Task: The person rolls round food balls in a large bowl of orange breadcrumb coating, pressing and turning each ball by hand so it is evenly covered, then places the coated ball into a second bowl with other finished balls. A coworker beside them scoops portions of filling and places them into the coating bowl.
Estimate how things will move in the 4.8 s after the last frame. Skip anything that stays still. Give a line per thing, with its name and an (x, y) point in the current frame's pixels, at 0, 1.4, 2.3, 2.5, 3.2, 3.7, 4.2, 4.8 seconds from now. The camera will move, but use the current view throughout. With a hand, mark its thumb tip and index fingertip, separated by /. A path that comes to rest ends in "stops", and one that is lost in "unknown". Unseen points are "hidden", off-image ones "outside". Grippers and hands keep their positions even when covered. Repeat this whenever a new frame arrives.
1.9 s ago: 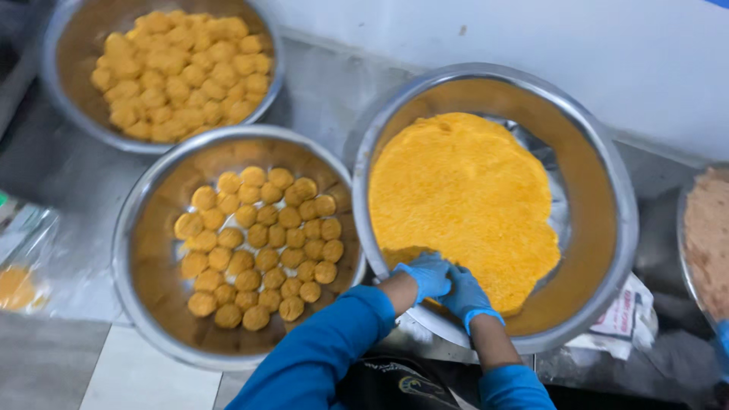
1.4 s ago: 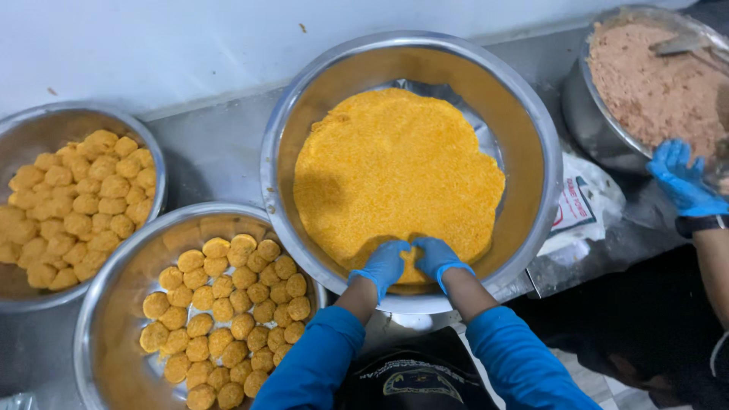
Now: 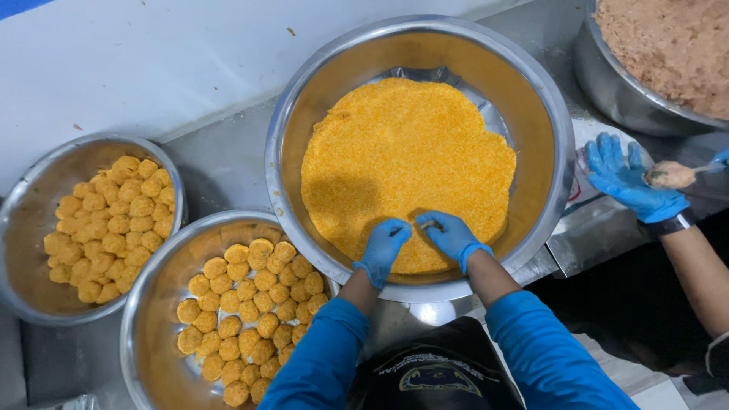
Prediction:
left hand: (413, 227)/(414, 226) (411, 232)/(408, 231) (402, 239)/(399, 241) (402, 248)/(401, 240) (392, 238)/(391, 230) (407, 244)/(403, 238) (405, 236)/(402, 235) (402, 237)/(400, 245)
right hand: (427, 228)/(419, 219) (416, 264)/(408, 249) (418, 276)/(400, 250) (422, 271)/(406, 265) (403, 265)/(400, 266) (408, 262)/(405, 248) (408, 271)/(402, 260) (399, 275)/(397, 262)

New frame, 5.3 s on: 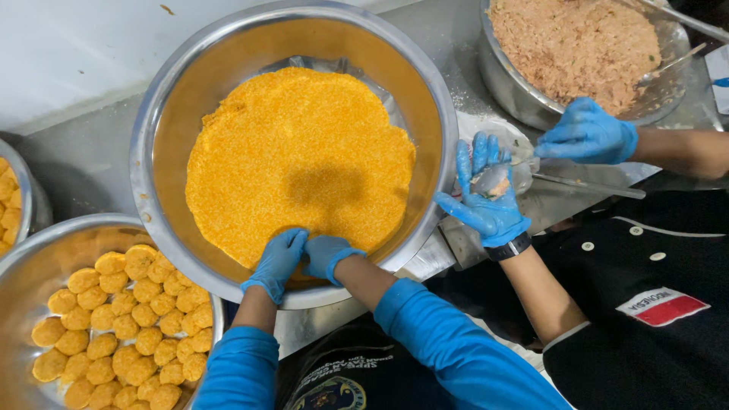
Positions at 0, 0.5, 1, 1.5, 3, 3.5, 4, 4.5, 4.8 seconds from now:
round food ball, breadcrumb-coated: (493, 183) (493, 183) (493, 183) (493, 183) hidden (302, 210) (310, 206) (318, 199) (328, 198)
left hand: (305, 234)/(305, 234) (297, 228)/(281, 220) (322, 224)/(320, 226) (305, 227)/(294, 227) (316, 215)/(318, 216) (294, 202)/(316, 203) (307, 207)/(321, 198) (289, 210)/(309, 205) (288, 210)/(294, 196)
right hand: (303, 272)/(305, 258) (308, 276)/(298, 242) (326, 262)/(325, 252) (318, 254)/(314, 245) (338, 236)/(340, 203) (355, 251)/(347, 211) (329, 192)/(329, 186) (313, 203)/(317, 192) (314, 191)/(299, 203)

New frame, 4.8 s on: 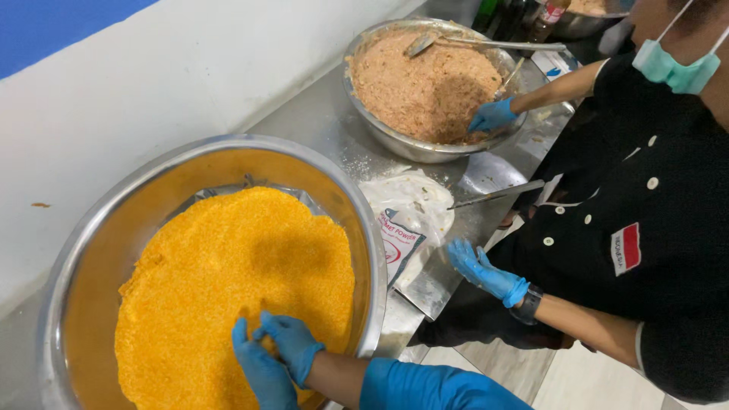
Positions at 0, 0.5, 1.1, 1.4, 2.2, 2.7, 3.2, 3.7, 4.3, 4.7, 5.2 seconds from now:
round food ball, breadcrumb-coated: (267, 343) (257, 345) (251, 355) (271, 338) (275, 335) (273, 336) (286, 329) (266, 345) (253, 360) (273, 340) (266, 346)
left hand: (241, 347)/(244, 326) (229, 343)/(246, 320) (219, 364)/(243, 334) (229, 350)/(253, 317) (240, 333)/(271, 311) (246, 328)/(273, 310) (250, 331)/(269, 313) (235, 344)/(247, 322) (229, 356)/(236, 339) (236, 346)/(241, 325) (221, 360)/(242, 328)
right hand: (260, 312)/(251, 330) (252, 317)/(245, 332) (282, 337)/(286, 310) (274, 294)/(264, 307) (286, 300)/(275, 312) (270, 312)/(267, 315) (294, 297)/(272, 318) (261, 313)/(248, 328) (273, 338)/(263, 331) (278, 307)/(260, 326) (273, 303)/(255, 333)

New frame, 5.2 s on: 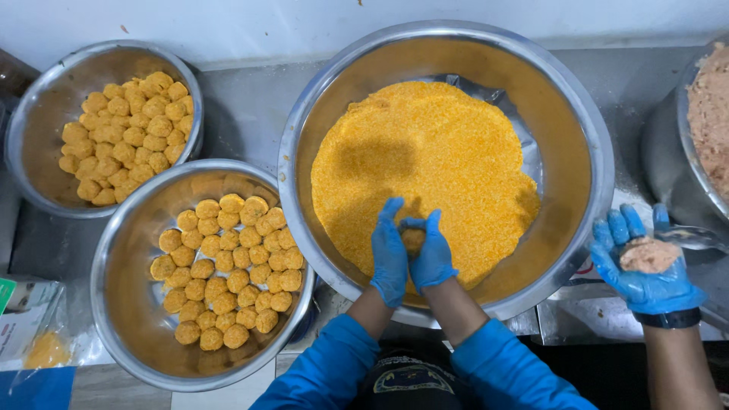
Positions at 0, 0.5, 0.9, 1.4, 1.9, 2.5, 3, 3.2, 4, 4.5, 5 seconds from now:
round food ball, breadcrumb-coated: (412, 238) (401, 247) (406, 244) (403, 246) (397, 245) (231, 276) hidden hidden hidden hidden hidden
left hand: (381, 217)/(404, 209) (376, 221)/(404, 215) (381, 222)/(401, 214) (378, 220)/(407, 219) (382, 228)/(412, 226) (211, 264)/(223, 255) (228, 244)/(248, 236) (329, 228)/(339, 222) (395, 249)/(395, 248) (396, 247)/(394, 242) (398, 241)/(397, 242)
right hand: (436, 213)/(407, 221) (426, 218)/(405, 225) (434, 214)/(411, 220) (419, 227)/(406, 227) (415, 243)/(409, 229) (363, 265)/(356, 258) (364, 270)/(361, 262) (379, 269)/(381, 247) (400, 283)/(389, 266) (398, 286)/(391, 270) (403, 289)/(399, 255)

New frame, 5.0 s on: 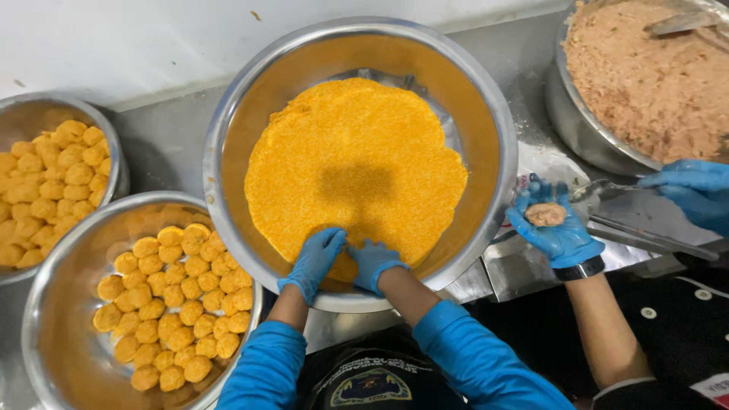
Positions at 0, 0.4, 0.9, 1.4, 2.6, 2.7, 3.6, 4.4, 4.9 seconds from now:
round food ball, breadcrumb-coated: (546, 215) (546, 215) (546, 215) (546, 215) (416, 206) (413, 214) (405, 195) (400, 188) (369, 204)
left hand: (343, 235)/(345, 237) (342, 229)/(336, 226) (310, 207)/(352, 199) (323, 210)/(325, 199) (400, 212)/(405, 213) (394, 216)/(392, 214) (350, 213)/(361, 209) (331, 209)/(362, 211) (323, 208)/(355, 210)
right hand: (357, 281)/(348, 249) (367, 267)/(358, 257) (323, 247)/(320, 216) (337, 226)/(342, 199) (412, 228)/(412, 212) (416, 220)/(416, 211) (389, 211)/(367, 216) (383, 207)/(373, 199) (369, 196)/(364, 196)

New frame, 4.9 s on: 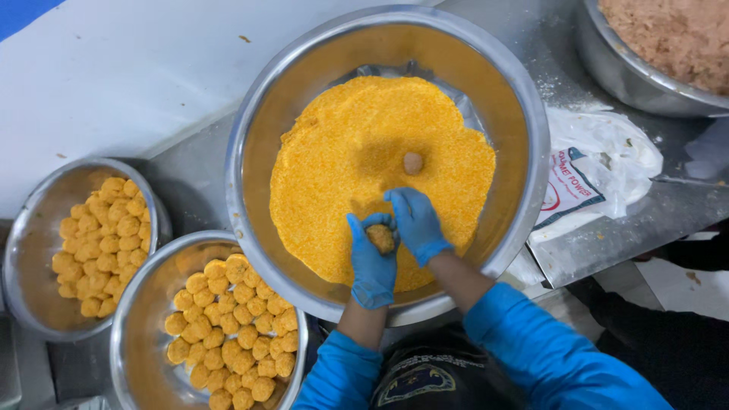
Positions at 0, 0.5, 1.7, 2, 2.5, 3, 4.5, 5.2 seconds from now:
round food ball, breadcrumb-coated: (380, 238) (351, 247) (384, 239) (386, 241) (394, 240) hidden (363, 244) (365, 253)
left hand: (348, 219)/(381, 215) (339, 234)/(357, 224) (358, 223)/(385, 216) (357, 226)/(379, 213) (359, 227)/(379, 213) (353, 229)/(373, 216) (359, 215)/(397, 211) (370, 214)/(392, 201)
right hand: (391, 201)/(386, 200) (396, 245)/(397, 231) (391, 220)/(381, 222) (405, 210)/(381, 225) (390, 216)/(382, 224) (373, 231)/(373, 235) (431, 210)/(408, 205) (410, 207)/(396, 208)

